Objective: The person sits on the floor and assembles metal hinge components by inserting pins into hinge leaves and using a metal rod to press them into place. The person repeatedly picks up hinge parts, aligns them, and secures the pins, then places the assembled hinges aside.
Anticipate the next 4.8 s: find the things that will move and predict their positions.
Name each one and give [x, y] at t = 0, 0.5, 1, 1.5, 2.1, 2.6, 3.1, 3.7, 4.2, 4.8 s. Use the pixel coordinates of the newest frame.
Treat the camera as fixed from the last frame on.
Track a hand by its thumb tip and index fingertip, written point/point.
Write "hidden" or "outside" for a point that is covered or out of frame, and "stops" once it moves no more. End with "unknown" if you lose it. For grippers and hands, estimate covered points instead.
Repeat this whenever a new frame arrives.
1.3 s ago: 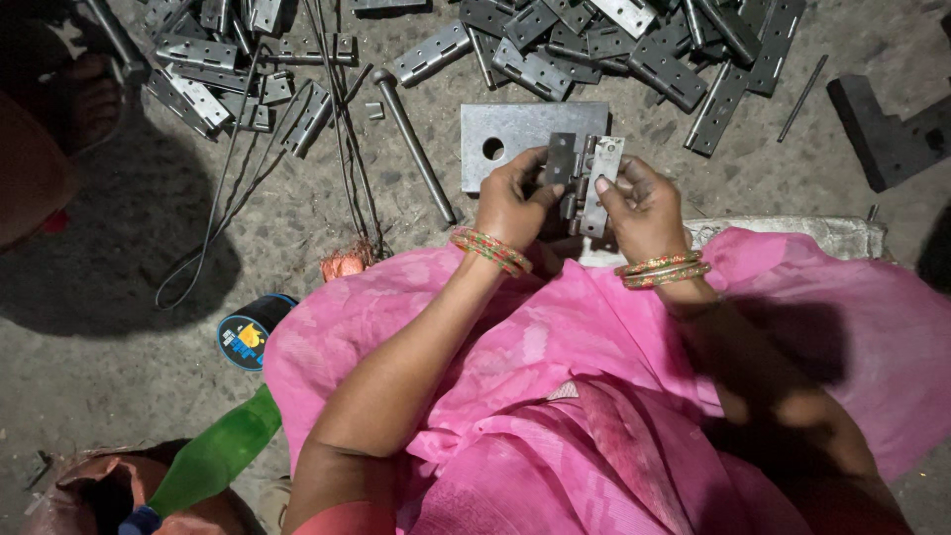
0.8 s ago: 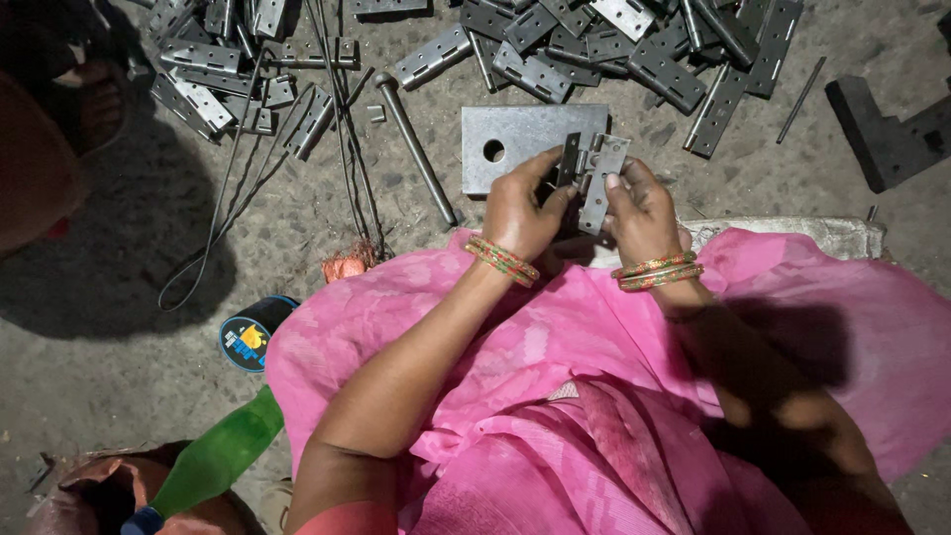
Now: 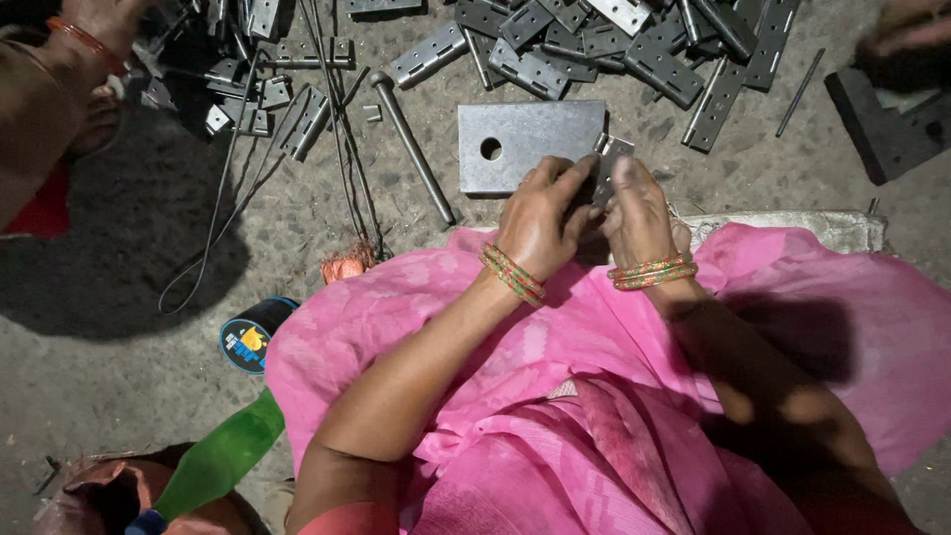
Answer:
steel butt hinge: [606, 172] [623, 165] [628, 167] [630, 172] [601, 181] [598, 169] [620, 144] [596, 133] [612, 119] [619, 140]
left hand: [590, 210]/[589, 153] [604, 213]/[587, 169] [599, 204]/[604, 202] [600, 209]/[598, 203] [573, 221]/[582, 196] [580, 188]/[574, 187] [597, 182]/[585, 161] [549, 102]/[548, 89] [479, 54]/[480, 49] [359, 84]/[363, 76]
right hand: [628, 162]/[613, 169] [624, 160]/[620, 148] [623, 160]/[623, 127] [625, 166]/[632, 141] [592, 172]/[589, 156] [599, 168]/[605, 150] [628, 149]/[629, 137] [606, 129]/[621, 113] [605, 104]/[606, 89] [606, 130]/[618, 115]

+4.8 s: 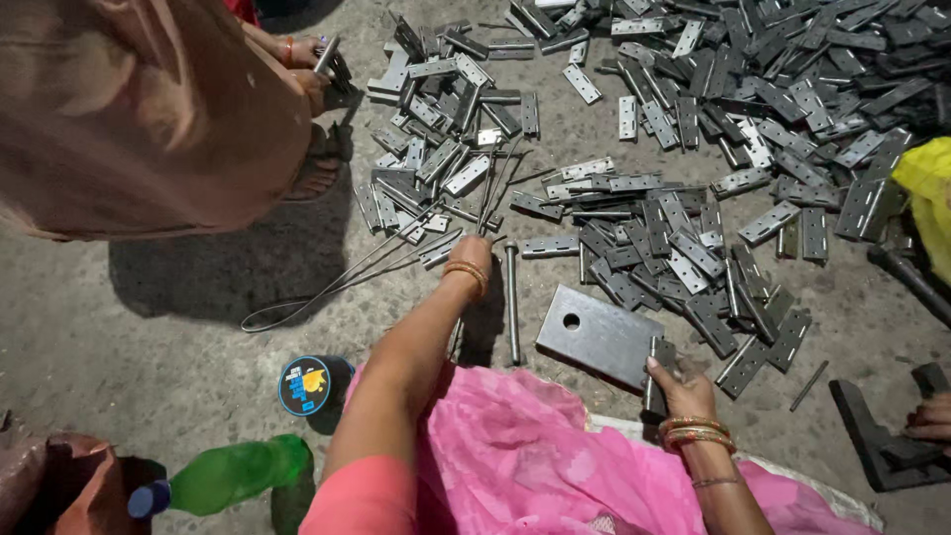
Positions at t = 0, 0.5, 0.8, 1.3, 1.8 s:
steel butt hinge: [658, 376] [658, 377] [657, 376] [660, 365] [668, 347]
left hand: [481, 250]/[485, 247] [493, 239]/[492, 237] [493, 238]/[492, 237] [483, 230]/[483, 223] [523, 228]/[532, 233]
right hand: [651, 363]/[661, 357] [653, 366]/[658, 359] [651, 363]/[652, 371] [654, 350]/[658, 347] [666, 330]/[664, 321]

